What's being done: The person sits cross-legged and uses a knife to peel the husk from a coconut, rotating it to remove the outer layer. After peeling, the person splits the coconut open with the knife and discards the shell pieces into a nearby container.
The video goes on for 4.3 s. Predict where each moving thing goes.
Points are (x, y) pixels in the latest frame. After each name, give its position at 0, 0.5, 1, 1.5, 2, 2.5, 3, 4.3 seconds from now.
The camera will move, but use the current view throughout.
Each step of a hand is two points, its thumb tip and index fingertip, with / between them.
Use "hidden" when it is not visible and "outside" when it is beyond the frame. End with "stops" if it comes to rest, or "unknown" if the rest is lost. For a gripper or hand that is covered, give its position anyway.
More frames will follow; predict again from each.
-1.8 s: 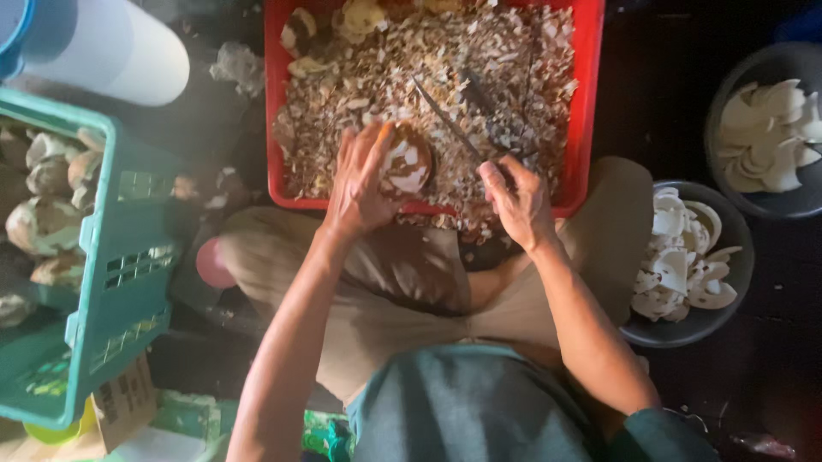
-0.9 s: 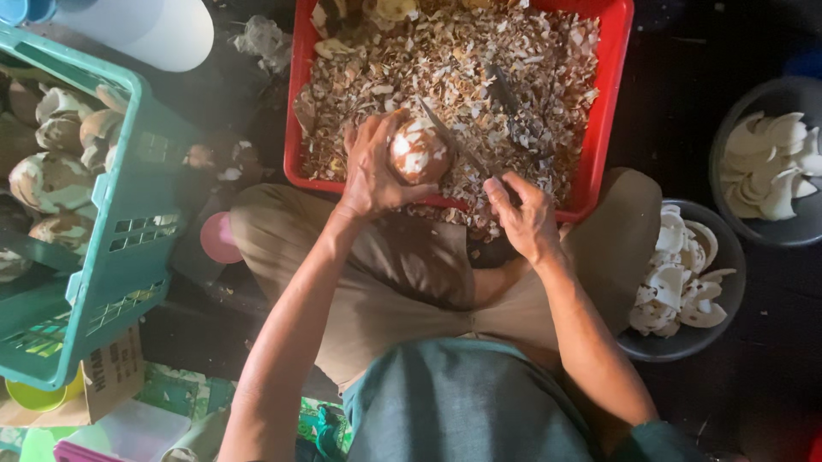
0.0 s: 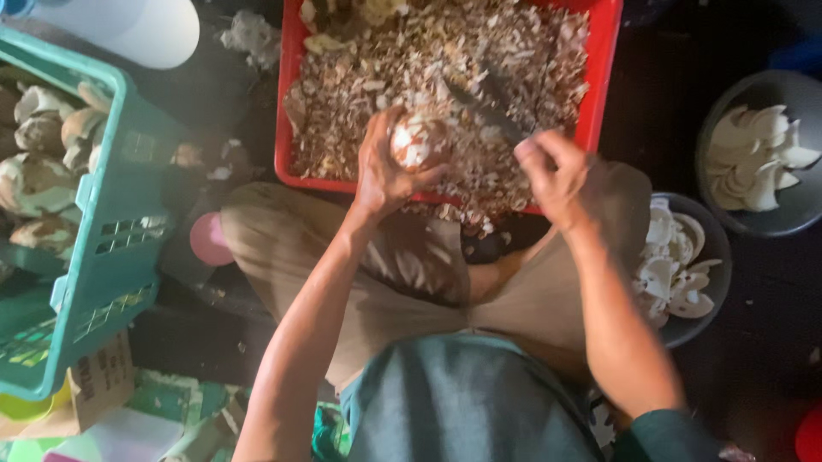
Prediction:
large broad-bladed knife with wooden handle: (503, 126) (501, 122) (482, 147) (479, 151) (493, 144) (484, 147) (475, 156) (446, 156)
left hand: (442, 172)/(400, 113) (433, 193)/(391, 94) (440, 190)/(378, 94) (431, 188)/(389, 88) (420, 194)/(394, 95) (422, 202)/(394, 118) (420, 194)/(408, 119) (446, 168)/(411, 120)
right hand: (516, 149)/(522, 155) (522, 154)/(521, 173) (500, 171)/(502, 190) (495, 175)/(497, 191) (510, 169)/(501, 181) (493, 177)/(496, 193) (484, 184)/(489, 196) (465, 183)/(474, 179)

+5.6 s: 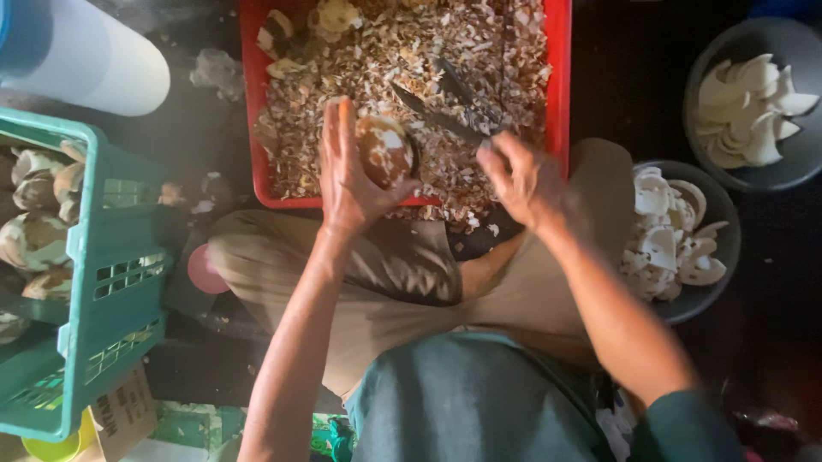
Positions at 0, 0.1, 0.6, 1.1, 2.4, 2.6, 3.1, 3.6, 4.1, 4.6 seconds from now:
large broad-bladed knife with wooden handle: (462, 130) (447, 147) (417, 169) (427, 145) (412, 139) (414, 143) (425, 157) (453, 160) (441, 153) (435, 144)
left hand: (410, 182)/(339, 109) (407, 177)/(353, 110) (410, 173)/(361, 119) (407, 168)/(353, 113) (406, 168)/(357, 114) (410, 171)/(358, 115) (410, 173)/(357, 115) (399, 188)/(348, 108) (402, 188)/(356, 122) (400, 183)/(350, 119)
right hand: (483, 152)/(489, 157) (466, 172)/(470, 177) (442, 194)/(453, 187) (446, 167)/(456, 162) (429, 161)/(442, 153) (440, 179)/(438, 169) (448, 181)/(455, 185) (468, 176)/(464, 189) (461, 177)/(460, 185) (453, 168)/(462, 164)

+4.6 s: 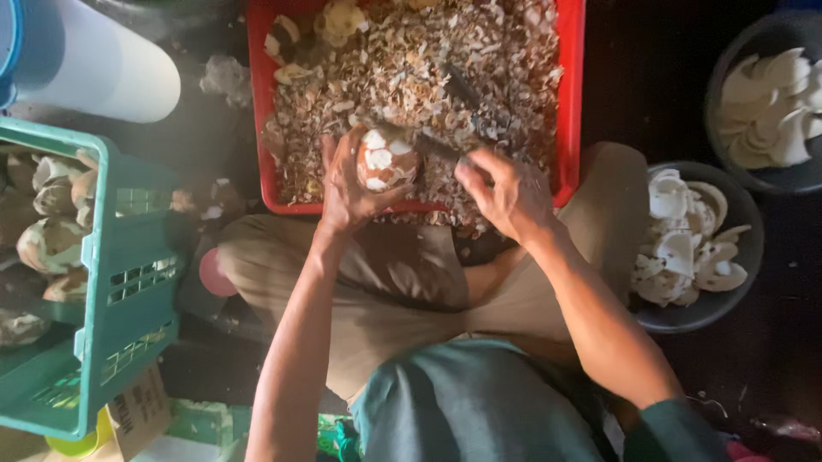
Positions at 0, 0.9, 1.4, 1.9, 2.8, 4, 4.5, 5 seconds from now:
large broad-bladed knife with wooden handle: (444, 150) (509, 68) stops
small dark-handled knife: (473, 105) (473, 105) (473, 105) (488, 107) (403, 118) (399, 124) (406, 125) (413, 126)
left hand: (410, 189)/(361, 126) (420, 183)/(360, 127) (423, 189)/(364, 134) (415, 201)/(370, 122) (431, 179)/(372, 115) (426, 162)/(372, 117) (426, 173)/(372, 119) (426, 175)/(381, 103)
right hand: (462, 174)/(472, 170) (487, 140)/(501, 112) (491, 138)/(492, 112) (497, 120)/(500, 115) (422, 132)/(419, 132) (410, 144)/(407, 138) (399, 149)/(393, 147) (422, 140)/(414, 139)

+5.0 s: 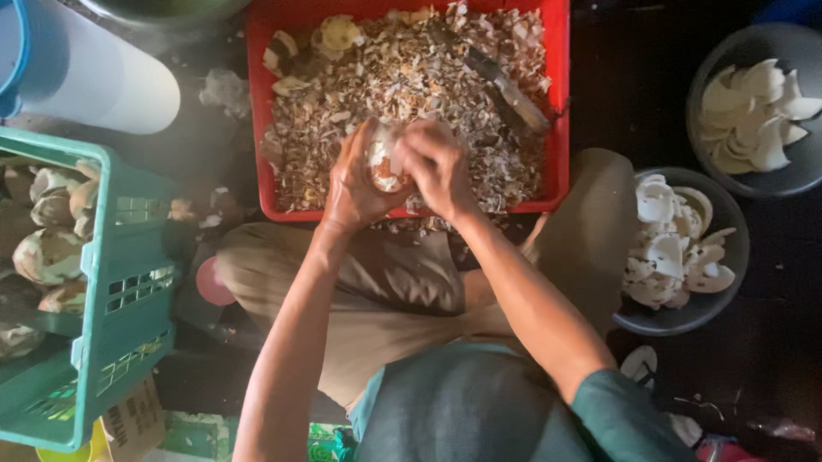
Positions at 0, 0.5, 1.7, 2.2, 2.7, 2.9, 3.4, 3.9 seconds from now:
small dark-handled knife: (401, 131) (403, 117) (397, 138) (401, 127) (401, 126) (418, 128) (361, 128) (387, 129)
left hand: (416, 179)/(371, 110) (410, 182)/(363, 119) (418, 182)/(360, 127) (419, 172)/(359, 136) (415, 166)/(348, 134) stops
right hand: (411, 145)/(404, 145) (409, 135)/(406, 131) (404, 145)/(401, 142) (393, 136)/(393, 136) (412, 132)/(406, 127) (417, 131)/(412, 140) (372, 135)/(372, 133) (393, 136)/(393, 129)

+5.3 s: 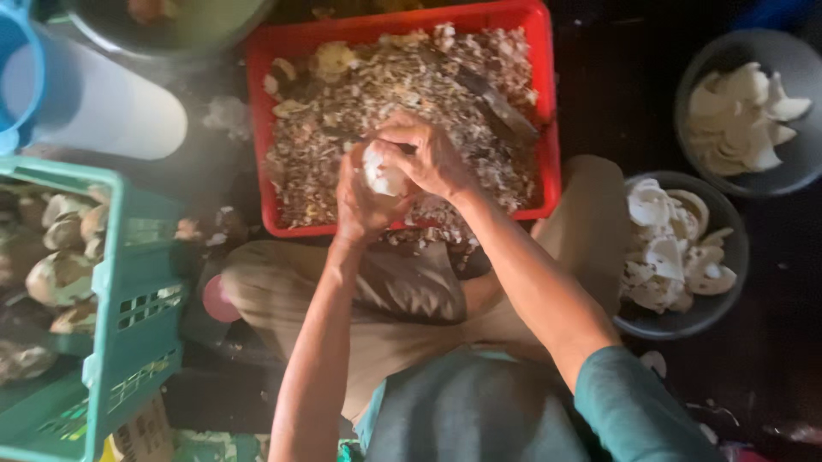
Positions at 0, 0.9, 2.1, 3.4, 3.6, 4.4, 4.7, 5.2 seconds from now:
small dark-handled knife: (389, 142) (403, 149) (404, 132) (382, 154) (391, 150) (405, 142) (391, 143) (394, 149)
left hand: (411, 191)/(370, 142) (412, 177)/(359, 130) (414, 192)/(353, 144) (406, 172)/(353, 136) (409, 174)/(346, 139) (402, 172)/(354, 135) (404, 187)/(338, 127) (406, 177)/(354, 138)
right hand: (378, 139)/(379, 129) (410, 155)/(406, 151) (404, 138)/(403, 135) (395, 165)/(392, 152) (398, 158)/(397, 154) (402, 146)/(398, 151) (391, 149)/(389, 149) (394, 155)/(387, 159)

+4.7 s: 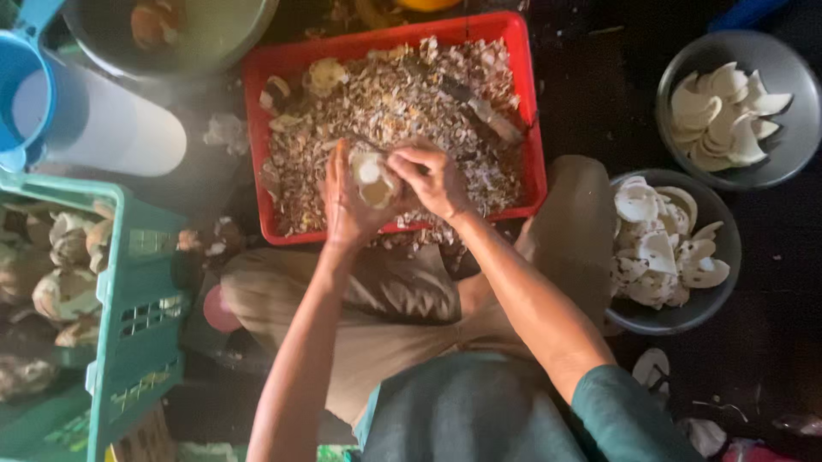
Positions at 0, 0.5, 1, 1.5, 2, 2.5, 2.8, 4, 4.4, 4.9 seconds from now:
large broad-bladed knife with wooden handle: (469, 99) (469, 99) (469, 99) (469, 99) (469, 99) (469, 99) (474, 99) (402, 183) (402, 175) (443, 93)
small dark-handled knife: (390, 154) (393, 159) (401, 145) (353, 171) (388, 161) (419, 151) (442, 151) stops
left hand: (404, 196)/(340, 141) (406, 187)/(355, 151) (400, 193)/(367, 155) (394, 181)/(375, 149) (404, 185)/(380, 155) (406, 197)/(364, 155) (409, 201)/(360, 150) (405, 187)/(366, 150) stops
right hand: (391, 160)/(388, 161) (393, 166)/(387, 170) (407, 152)/(401, 154) (369, 177)/(369, 171) (383, 163)/(380, 164) (432, 146)/(432, 140) (484, 120)/(488, 98) (429, 190)/(431, 177) (426, 179)/(430, 165) (469, 103)/(470, 99)

